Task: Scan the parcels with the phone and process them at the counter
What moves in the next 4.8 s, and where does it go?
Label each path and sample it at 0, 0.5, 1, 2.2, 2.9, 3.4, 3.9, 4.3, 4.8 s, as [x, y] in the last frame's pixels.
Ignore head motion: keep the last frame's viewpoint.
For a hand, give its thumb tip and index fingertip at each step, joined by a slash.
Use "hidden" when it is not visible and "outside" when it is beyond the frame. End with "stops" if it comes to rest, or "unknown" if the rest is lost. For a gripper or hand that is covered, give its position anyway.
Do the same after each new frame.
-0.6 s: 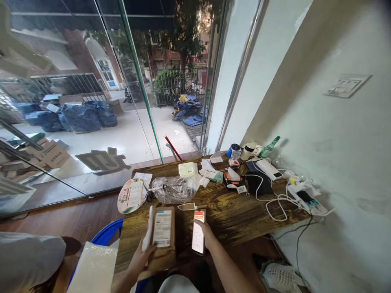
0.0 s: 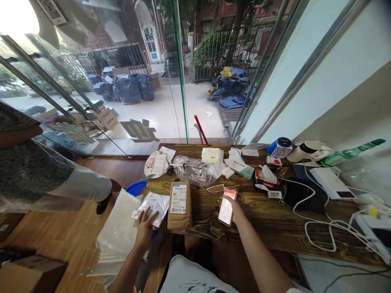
smartphone: [227, 207] [197, 233] [182, 229] [175, 216] [171, 216] [152, 229] [139, 230] [139, 229] [146, 232]
small brown cardboard parcel: [180, 207] [181, 203] [162, 200] stops
left hand: [149, 225]/[157, 214] [175, 224]/[180, 223] [170, 228]/[182, 222] [145, 226]/[146, 221] [147, 227]/[148, 223] unknown
right hand: [222, 195]/[221, 195] [200, 215]/[191, 219] [186, 226]/[186, 212] [181, 202]/[172, 203] [180, 204]/[168, 205] [157, 214]/[148, 217] [144, 215]/[137, 218] [145, 215]/[136, 219] unknown

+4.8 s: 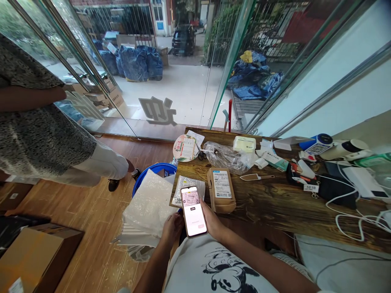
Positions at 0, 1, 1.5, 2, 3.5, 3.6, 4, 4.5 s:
smartphone: [199, 213] [214, 218] [218, 219] [218, 211] [216, 206] [215, 204] [213, 202] [213, 201]

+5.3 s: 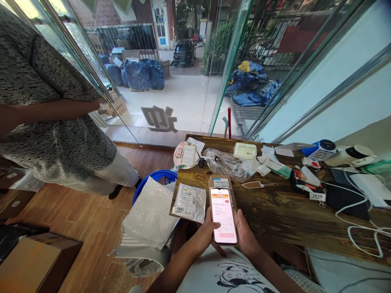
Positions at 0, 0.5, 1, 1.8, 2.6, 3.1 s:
smartphone: [223, 216] [224, 215] [223, 217] [223, 218] [254, 198] [266, 196]
small brown cardboard parcel: [221, 184] [221, 184] [221, 184] [221, 184] [225, 192] [188, 193]
left hand: [221, 226]/[221, 206] [188, 211]/[187, 201] [189, 211]/[189, 201] [195, 204]/[196, 199] [221, 210]/[222, 196] [190, 204]/[183, 202]
right hand: [235, 207]/[219, 200] [237, 207]/[220, 202] [234, 208]/[218, 206] [234, 211]/[218, 206] [265, 195]/[249, 193] [268, 191]/[260, 189]

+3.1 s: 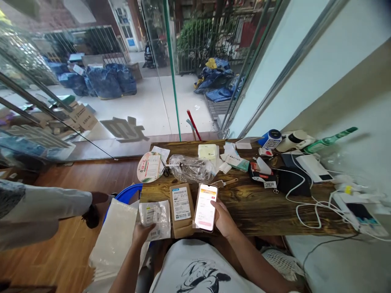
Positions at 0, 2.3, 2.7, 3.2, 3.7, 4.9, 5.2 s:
smartphone: [205, 207] hidden [225, 209] [233, 203] stops
small white bubble mailer labelled 5042: [155, 220] [155, 210] [155, 210] [155, 210] [155, 210] hidden hidden

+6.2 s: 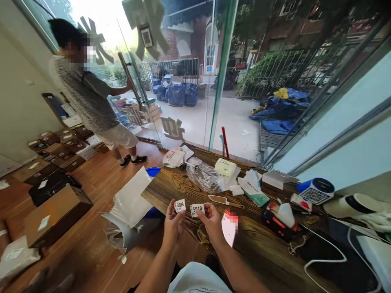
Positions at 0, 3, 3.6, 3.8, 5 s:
white number label 5030: [197, 210] hidden [184, 231] [190, 232] hidden
white number label 7005: [180, 206] hidden [172, 228] [177, 225] hidden
large flat white mailer labelled 5014: [133, 198] [133, 198] [133, 198] [133, 198] [130, 182]
left hand: [182, 209]/[174, 200] [90, 224]/[95, 222] [168, 229]/[182, 216] [173, 223]/[186, 213] unknown
right hand: [197, 209]/[201, 208] [92, 222]/[103, 217] [189, 229]/[190, 238] [192, 229]/[193, 239] [151, 184]/[154, 188]

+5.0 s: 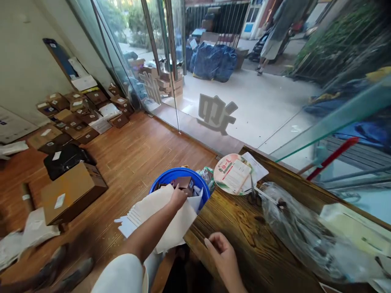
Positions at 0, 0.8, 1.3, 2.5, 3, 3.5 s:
large flat white mailer labelled 5014: [165, 216] [141, 251] [154, 244] [162, 240] [186, 249] [191, 257]
white padded mailer: hidden [179, 205] [180, 183] [195, 204] [189, 206] [233, 249]
right hand: [207, 237]/[210, 243] [184, 192]/[186, 193] [187, 170]/[192, 175] [202, 182]/[201, 180] unknown

